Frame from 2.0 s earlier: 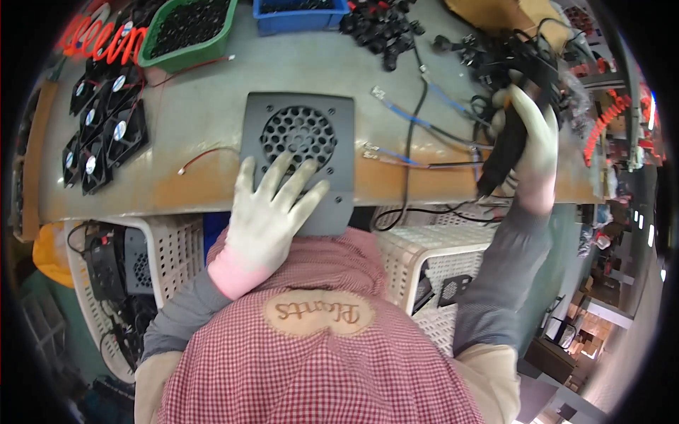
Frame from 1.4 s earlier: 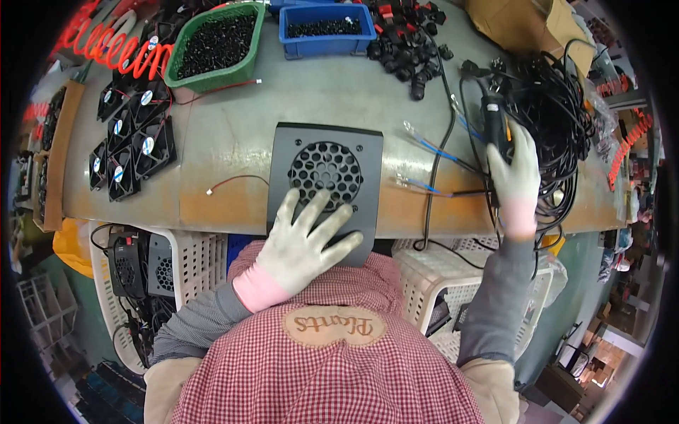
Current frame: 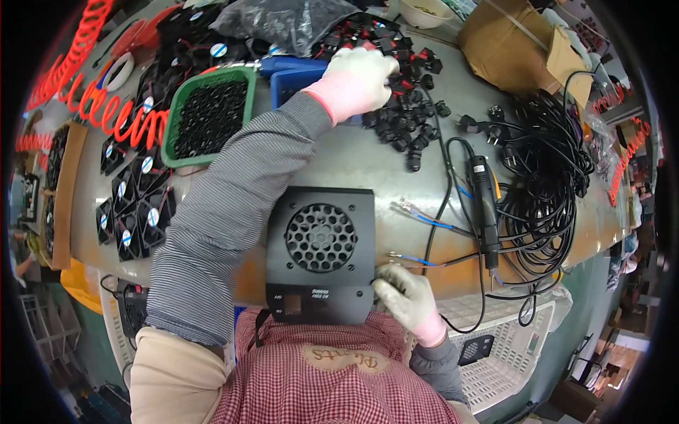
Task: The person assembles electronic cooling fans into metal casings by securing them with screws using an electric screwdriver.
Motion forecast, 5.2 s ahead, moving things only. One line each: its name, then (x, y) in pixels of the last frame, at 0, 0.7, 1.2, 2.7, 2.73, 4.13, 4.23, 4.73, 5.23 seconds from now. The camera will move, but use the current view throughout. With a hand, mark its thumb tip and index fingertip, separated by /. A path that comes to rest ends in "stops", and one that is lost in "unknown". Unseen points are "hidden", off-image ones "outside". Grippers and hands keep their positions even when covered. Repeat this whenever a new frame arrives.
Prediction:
black metal fan casing: (320, 254) (321, 254) (318, 265) (303, 269) (300, 271) (314, 260) stops
red rocker switch: hidden (277, 219) (284, 304) hidden hidden hidden hidden hidden (284, 297)
black plastic cable gland: hidden hidden hidden hidden hidden (352, 295) (351, 300) (338, 321) (337, 339)
black plastic gland nut: hidden hidden hidden hidden hidden (366, 288) (362, 294) (349, 319) (347, 323)
left hand: (381, 86)/(386, 70) (277, 233)/(289, 187) (280, 311)/(297, 301) (283, 328)/(276, 287) (281, 334)/(274, 290) (348, 303)/(349, 285) (346, 308)/(350, 292) (333, 331)/(339, 313) (335, 354)/(333, 334)
right hand: (377, 284)/(376, 280) (369, 289)/(375, 276) (356, 306)/(355, 288) (342, 348)/(347, 344) (338, 352)/(346, 349) (371, 305)/(356, 278) (369, 310)/(352, 285) (348, 327)/(342, 306) (338, 346)/(332, 327)

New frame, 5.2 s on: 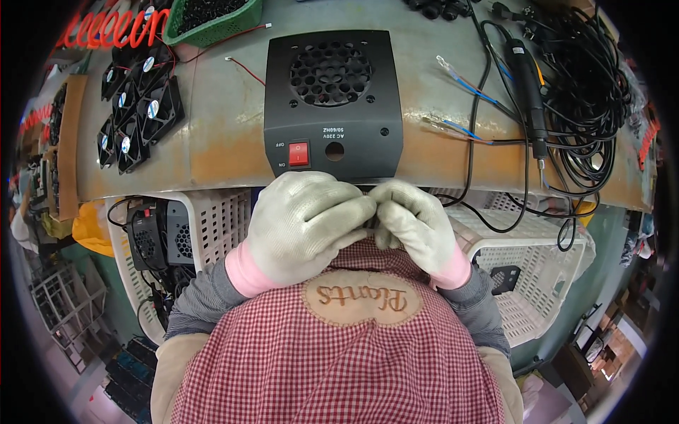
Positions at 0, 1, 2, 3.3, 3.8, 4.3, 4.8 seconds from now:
black metal fan casing: (332, 104) (332, 104) (291, 99) (235, 120) (227, 122) stops
black plastic cable gland: (368, 215) (363, 204) (288, 160) hidden hidden hidden hidden
black plastic gland nut: (382, 189) (376, 202) (346, 159) hidden hidden hidden hidden
left hand: (365, 235)/(365, 203) (365, 225)/(359, 189) (301, 191)/(272, 139) (251, 181)/(239, 143) (237, 168)/(221, 141) stops
right hand: (369, 226)/(362, 205) (372, 207)/(359, 193) (347, 149)/(336, 139) (259, 167)/(248, 138) (262, 162)/(247, 140) (260, 164)/(249, 141) (262, 168)/(251, 140)

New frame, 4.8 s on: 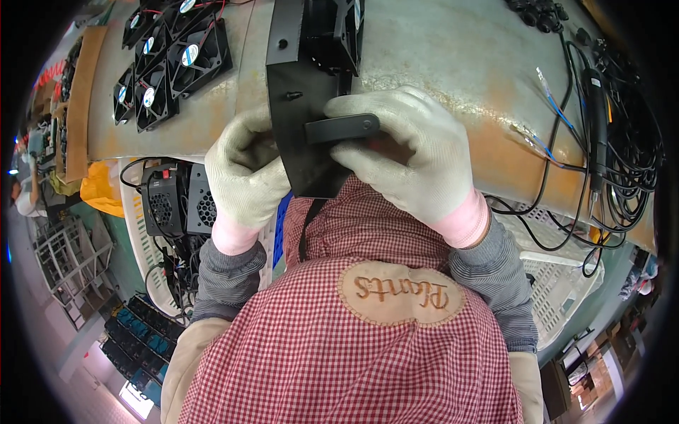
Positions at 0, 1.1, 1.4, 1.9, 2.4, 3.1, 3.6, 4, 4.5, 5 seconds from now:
right hand: (347, 150)/(340, 113) (348, 147)/(341, 116) (337, 143)/(338, 117) (339, 135)/(341, 110) (347, 134)/(336, 107) (339, 146)/(330, 110) (335, 137)/(341, 115) (344, 152)/(339, 120) (335, 141)/(343, 111) (346, 151)/(345, 117)

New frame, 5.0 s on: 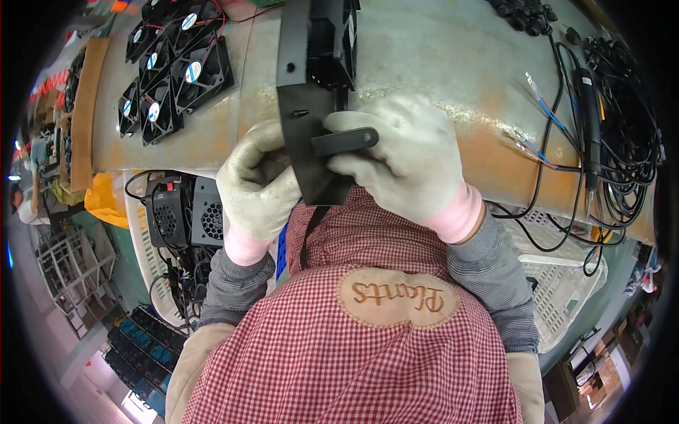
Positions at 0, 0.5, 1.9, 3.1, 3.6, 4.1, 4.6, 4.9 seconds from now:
black metal fan casing: (314, 98) (297, 94) (313, 98) (300, 96) (316, 105) (304, 65) (295, 56) (297, 55)
left hand: (317, 164)/(297, 125) (302, 159)/(282, 125) (312, 166)/(301, 131) (306, 159)/(292, 129) (316, 168)/(299, 133) (290, 163)/(287, 129) (303, 156)/(289, 133) (288, 147)/(273, 119)
right hand: (342, 163)/(339, 132) (336, 163)/(328, 127) (323, 158)/(344, 133) (341, 158)/(339, 125) (344, 167)/(343, 129) (340, 157)/(342, 121) (322, 169)/(323, 129) (324, 159)/(324, 119)

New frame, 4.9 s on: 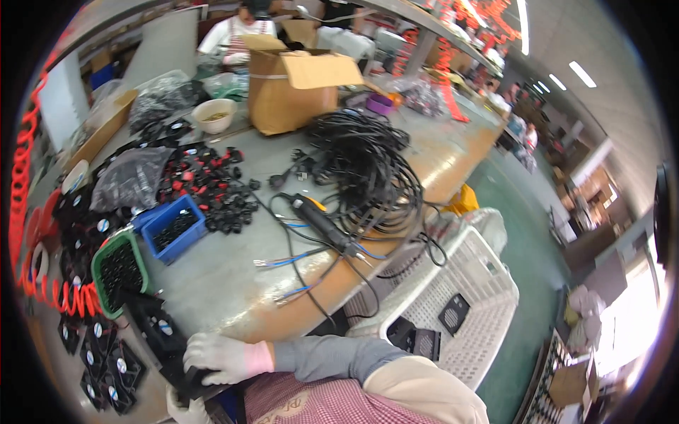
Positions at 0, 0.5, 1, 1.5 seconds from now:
black metal fan casing: (161, 341) (154, 338) (159, 340) (177, 342)
left hand: (193, 389)/(177, 379) (188, 386)/(173, 377) (194, 388)/(181, 379) (205, 385)/(190, 373)

